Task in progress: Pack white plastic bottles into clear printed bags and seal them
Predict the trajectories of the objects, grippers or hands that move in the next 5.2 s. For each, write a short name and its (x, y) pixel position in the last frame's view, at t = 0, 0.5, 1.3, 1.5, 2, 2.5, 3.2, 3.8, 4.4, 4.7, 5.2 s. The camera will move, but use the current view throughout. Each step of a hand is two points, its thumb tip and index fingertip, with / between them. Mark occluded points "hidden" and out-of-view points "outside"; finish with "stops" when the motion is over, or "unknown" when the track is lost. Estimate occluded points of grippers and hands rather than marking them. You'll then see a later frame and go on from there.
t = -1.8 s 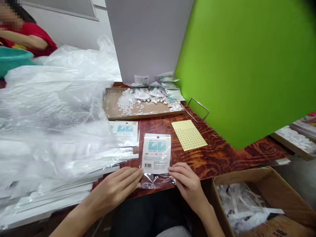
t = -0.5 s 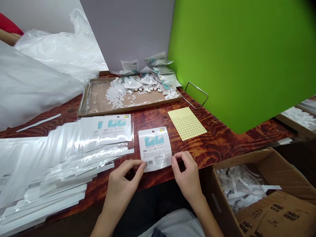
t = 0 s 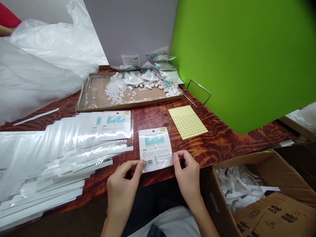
clear printed bag containing white plastic bottles: (156, 149) (154, 149) (151, 152) (152, 151) (152, 151) (151, 150) (151, 149) (143, 157) (168, 175) (173, 180) (167, 184)
left hand: (144, 162)/(143, 166) (144, 163)/(142, 164) (125, 158)/(131, 157) (139, 155)/(143, 163) (139, 156)/(142, 162) (138, 155)/(141, 163) (137, 158)/(141, 160) (138, 181)/(137, 180) (171, 158)/(170, 164) (172, 156)/(170, 163) (163, 159)/(164, 165)
right hand: (176, 154)/(175, 161) (174, 159)/(177, 149) (144, 162)/(145, 166) (143, 162)/(145, 166) (143, 161)/(145, 164) (145, 161)/(147, 160) (162, 150)/(165, 143) (174, 151)/(172, 149) (177, 153)/(175, 142) (178, 142)/(173, 153) (169, 154)/(171, 161)

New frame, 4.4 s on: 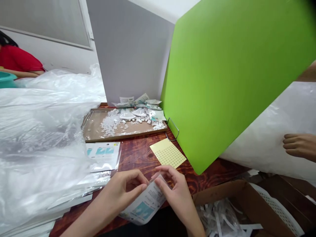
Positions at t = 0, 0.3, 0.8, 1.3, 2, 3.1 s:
clear printed bag containing white plastic bottles: (146, 202) (149, 207) (145, 215) (142, 221) (130, 210) (129, 204)
left hand: (149, 185)/(149, 192) (150, 183)/(149, 191) (144, 187)/(144, 195) (144, 189)/(144, 197) (143, 181)/(139, 188) (144, 180)/(144, 185)
right hand: (155, 180)/(155, 170) (156, 169)/(153, 182) (150, 182)/(151, 190) (150, 189)/(150, 178) (152, 190)/(146, 193) (148, 196)/(146, 187)

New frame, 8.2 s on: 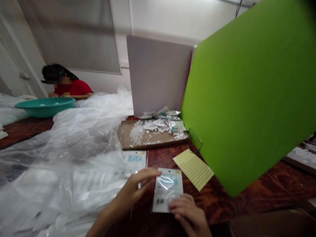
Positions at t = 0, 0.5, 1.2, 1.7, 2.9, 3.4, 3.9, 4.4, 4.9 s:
clear printed bag containing white plastic bottles: (168, 190) (170, 195) (173, 199) (173, 197) (163, 201) stops
left hand: (158, 180)/(166, 175) (182, 186)/(189, 183) (185, 188)/(189, 187) (184, 189)/(188, 179) (153, 172)/(153, 170) (149, 174)/(149, 167) (152, 180)/(150, 179) (149, 178)/(148, 179) (149, 175)/(147, 174)

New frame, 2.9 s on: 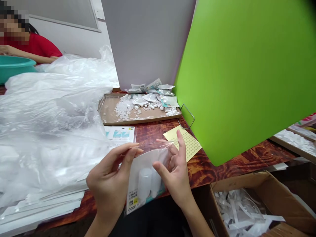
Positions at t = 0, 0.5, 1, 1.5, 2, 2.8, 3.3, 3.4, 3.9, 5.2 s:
clear printed bag containing white plastic bottles: (147, 178) (146, 179) (148, 176) (148, 179) (147, 177) (144, 144) (148, 161) (149, 161) (149, 162) (152, 165)
left hand: (136, 149)/(136, 146) (131, 151)/(133, 143) (136, 156)/(135, 155) (133, 155)/(132, 155) (134, 151)/(132, 150) (131, 136)/(127, 133) (123, 192)/(135, 188) (121, 194)/(135, 189) (129, 192)/(137, 188) (139, 177)/(134, 182)
right hand: (153, 162)/(180, 131) (164, 149)/(166, 148) (161, 151)/(162, 155) (165, 148)/(164, 159) (164, 148)/(160, 148) (160, 132)/(161, 129) (164, 186)/(157, 184) (165, 186)/(158, 184) (168, 181)/(163, 184) (170, 175)/(169, 178)

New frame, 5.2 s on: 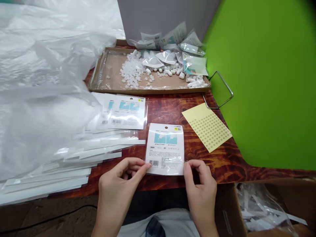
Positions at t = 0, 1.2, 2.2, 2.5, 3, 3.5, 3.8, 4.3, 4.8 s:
left hand: (149, 163)/(143, 165) (143, 170)/(142, 174) (151, 152)/(153, 162) (152, 155)/(153, 161) (150, 153)/(151, 163) (150, 153)/(152, 162) (148, 154)/(151, 163) (152, 157)/(152, 162) (148, 157)/(147, 162)
right hand: (186, 165)/(185, 168) (195, 177)/(194, 169) (155, 161)/(153, 168) (155, 161)/(155, 168) (155, 160)/(151, 164) (154, 158)/(155, 156) (154, 158)/(154, 164) (153, 158)/(153, 164) (188, 160)/(188, 150)

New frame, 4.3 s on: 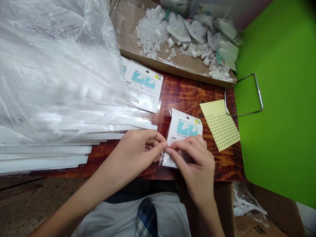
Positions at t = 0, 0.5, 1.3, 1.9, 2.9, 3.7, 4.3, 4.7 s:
clear printed bag containing white plastic bottles: (183, 140) (179, 139) (180, 146) (187, 154) (197, 184) (208, 209) (195, 210) (190, 196)
left hand: (168, 145)/(167, 150) (163, 144)/(159, 149) (165, 154)/(157, 155) (168, 157)/(158, 160) (227, 154)/(208, 155) (213, 170)/(198, 174) (203, 173)/(191, 178) (199, 166)/(188, 170)
right hand: (170, 147)/(169, 153) (206, 155)/(206, 145) (206, 154)/(202, 156) (226, 178)/(222, 182) (220, 174)/(218, 176) (253, 206)/(254, 160) (220, 164)/(199, 177) (211, 165)/(201, 155)

